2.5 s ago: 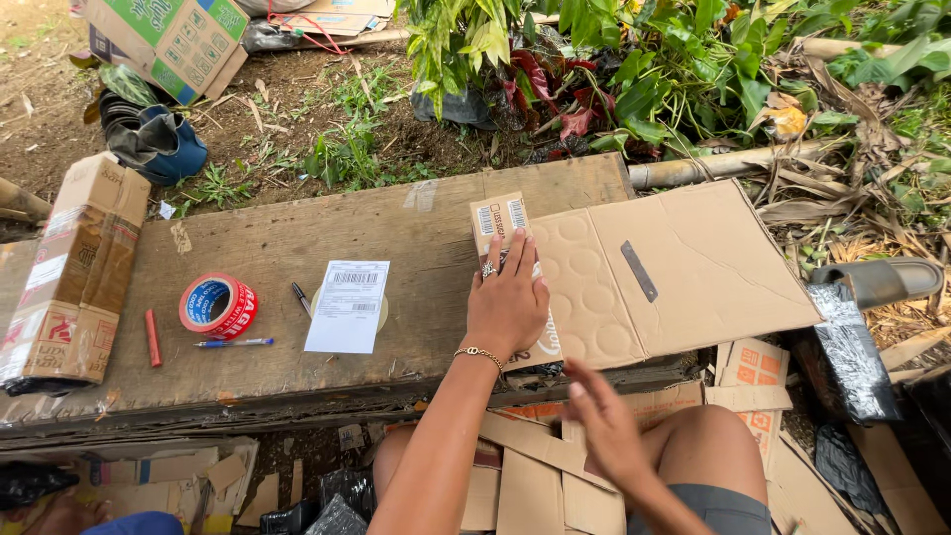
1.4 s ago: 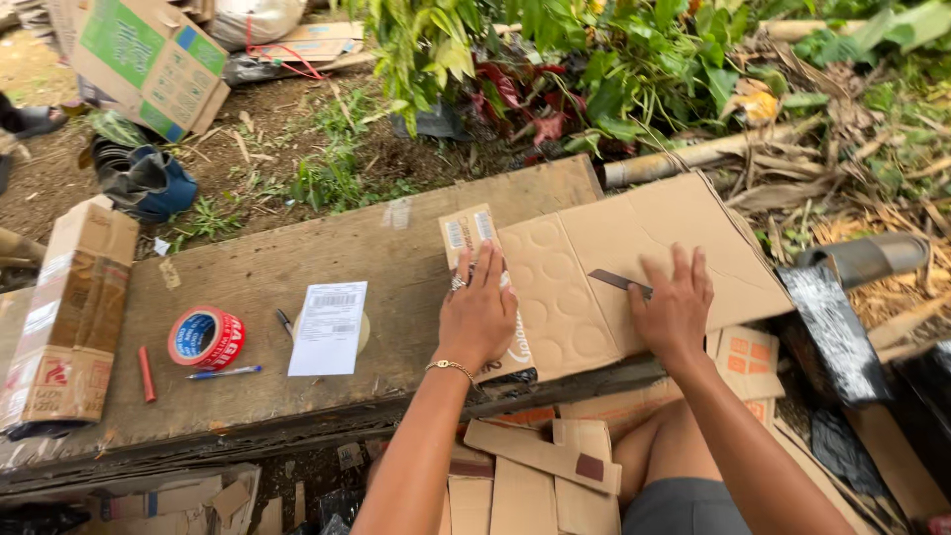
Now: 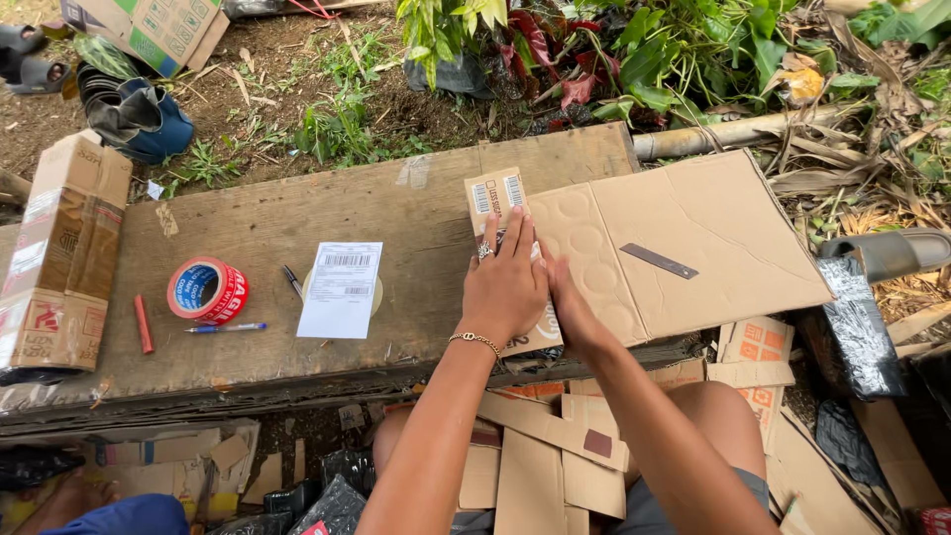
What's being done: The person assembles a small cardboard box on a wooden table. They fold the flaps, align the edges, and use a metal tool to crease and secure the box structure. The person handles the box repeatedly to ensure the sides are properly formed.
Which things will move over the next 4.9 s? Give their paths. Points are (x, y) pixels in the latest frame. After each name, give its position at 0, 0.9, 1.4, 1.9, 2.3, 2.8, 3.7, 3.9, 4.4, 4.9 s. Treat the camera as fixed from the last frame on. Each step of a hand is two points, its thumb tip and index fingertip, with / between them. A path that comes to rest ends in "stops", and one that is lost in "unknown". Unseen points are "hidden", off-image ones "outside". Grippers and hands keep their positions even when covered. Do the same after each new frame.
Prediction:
flat dark metal blade: (658, 262) (638, 313) (628, 269) (638, 253) stops
right hand: (568, 253)/(531, 236) (661, 334)/(665, 314) (640, 289)/(646, 271) (547, 192)/(541, 191) (557, 183)/(549, 184) (550, 183)/(548, 178) (547, 192)/(544, 193) (548, 190)/(545, 189) (568, 248)/(535, 237) (557, 260)/(537, 241)

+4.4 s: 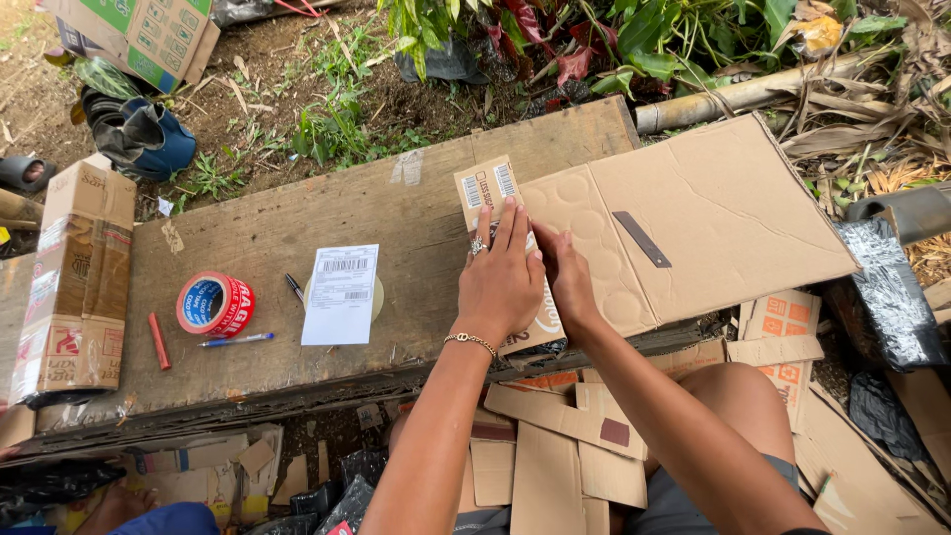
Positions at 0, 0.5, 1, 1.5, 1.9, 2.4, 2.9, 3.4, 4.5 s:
small printed Tehbotol cardboard box: (510, 256) (511, 254) (509, 255) (509, 256) (509, 258) (506, 238) (507, 230) stops
left hand: (532, 254)/(518, 207) (535, 256)/(521, 209) (531, 256)/(519, 210) (532, 254)/(520, 209) (533, 255)/(519, 209) (528, 235)/(517, 190) stops
right hand: (568, 235)/(534, 225) (556, 248)/(536, 229) (547, 250)/(532, 233) (548, 253)/(536, 239) (547, 253)/(537, 241) (545, 228)/(533, 217) (567, 192)/(543, 186) (545, 173)/(554, 157) (551, 156)/(542, 162)

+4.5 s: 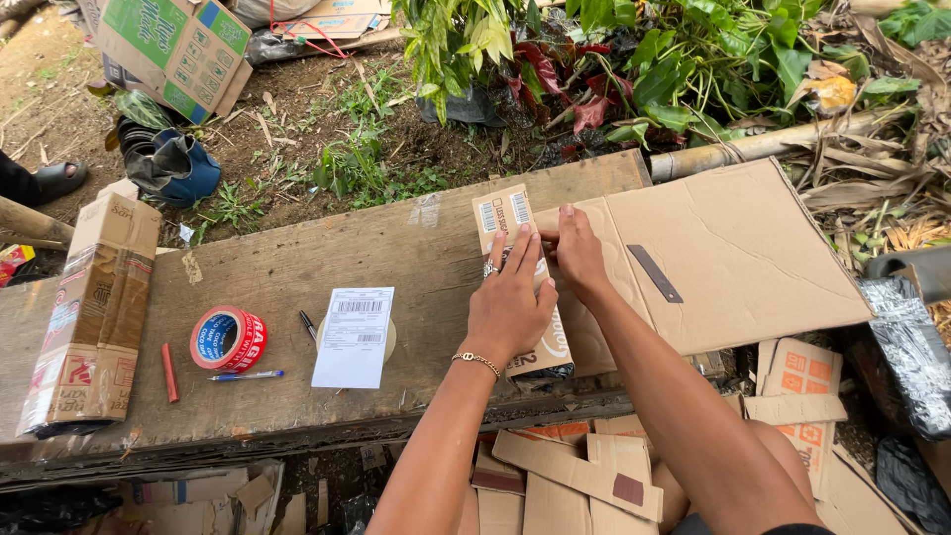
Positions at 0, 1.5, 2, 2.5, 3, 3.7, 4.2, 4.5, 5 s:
flat dark metal blade: (654, 273) (654, 273) (654, 273) (654, 273) (654, 273) (654, 273) (661, 285) (661, 298) (642, 292)
right hand: (568, 207)/(558, 211) (598, 295)/(555, 278) (610, 289)/(555, 287) (608, 286)/(556, 289) (586, 306)/(556, 286) (594, 312)/(556, 285) (676, 308)/(682, 296) (671, 313)/(684, 309) (651, 309)/(664, 281)

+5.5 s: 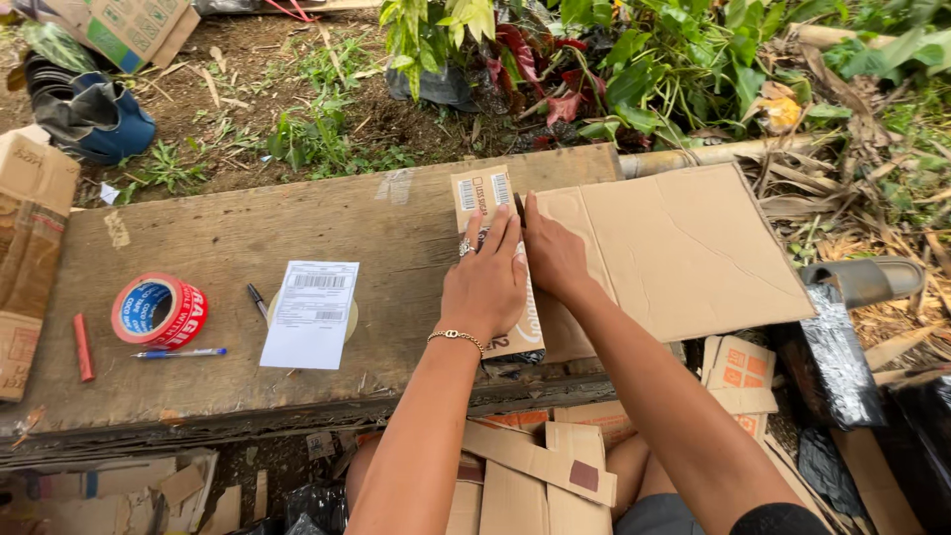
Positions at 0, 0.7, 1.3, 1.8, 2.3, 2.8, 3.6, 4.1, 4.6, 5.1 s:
flat dark metal blade: (522, 213) hidden hidden (549, 353) (583, 343) hidden hidden (552, 372) (500, 447) (479, 451)
right hand: (520, 239)/(537, 189) (520, 225)/(512, 206) (535, 284)/(521, 269) (565, 387)/(553, 347) (596, 362)/(588, 326) (524, 221)/(518, 193) (551, 312)/(535, 289) (565, 416)/(559, 364) (510, 469)/(506, 445) (458, 451)/(453, 431)

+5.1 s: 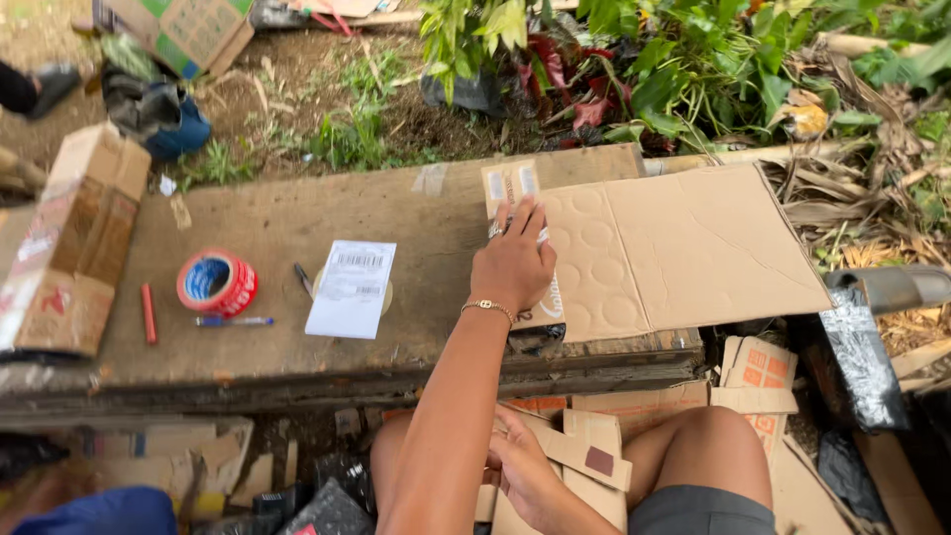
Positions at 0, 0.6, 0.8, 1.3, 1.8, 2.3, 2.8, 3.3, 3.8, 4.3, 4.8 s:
flat dark metal blade: (498, 424) (477, 390) (471, 379) (455, 353) stops
left hand: (544, 245)/(540, 206) (541, 245)/(542, 207) (534, 241)/(526, 190) (505, 264)/(491, 229) (505, 265)/(492, 230) (503, 261)/(492, 227) (496, 264)/(490, 225) (489, 267)/(482, 227) (493, 265)/(488, 225) (508, 260)/(490, 215) (547, 291)/(528, 236)
right hand: (478, 425)/(474, 409) (572, 225)/(562, 207) (549, 241)/(549, 212) (555, 251)/(552, 216) (556, 253)/(548, 228) (556, 260)/(546, 252) (548, 264)/(542, 245) (537, 269)/(538, 255) (537, 251)/(538, 274) (537, 252)/(539, 274) (526, 354)/(539, 331)

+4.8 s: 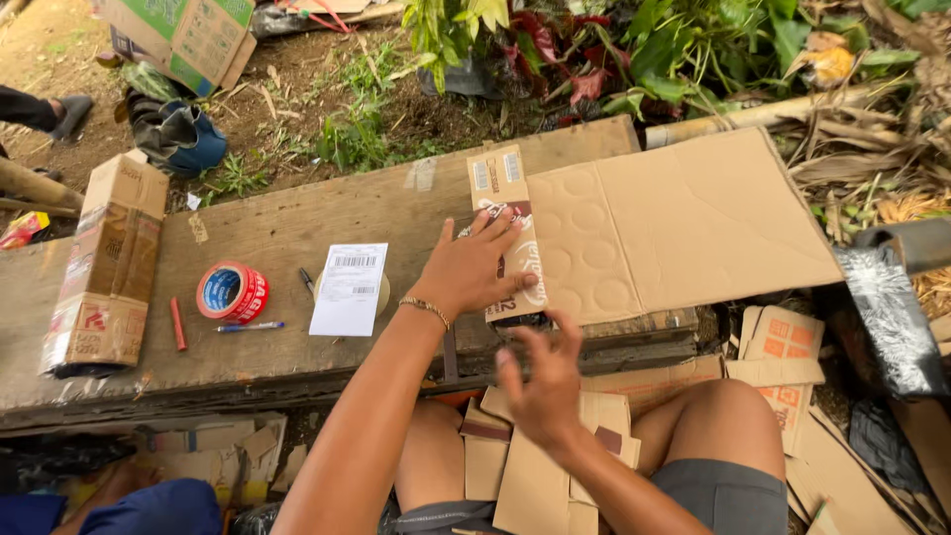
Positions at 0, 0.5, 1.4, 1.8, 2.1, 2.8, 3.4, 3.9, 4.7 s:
flat dark metal blade: (450, 354) (450, 354) (585, 191) (586, 201) (586, 201) (586, 201) (585, 291) (593, 257) (536, 184)
left hand: (534, 280)/(514, 226) (533, 297)/(512, 221) (533, 305)/(511, 231) (525, 300)/(507, 237) (494, 262)/(478, 223) (514, 227)/(483, 216) (517, 224)/(483, 214) (512, 229)/(485, 218) (515, 234)/(488, 221)
right hand: (512, 346)/(523, 322) (459, 393)/(448, 361) (598, 230)/(594, 210) (521, 246)/(523, 218) (519, 249)/(523, 221) (549, 225)/(544, 209) (585, 342)/(604, 303) (606, 282)/(599, 255) (546, 194)/(541, 182)

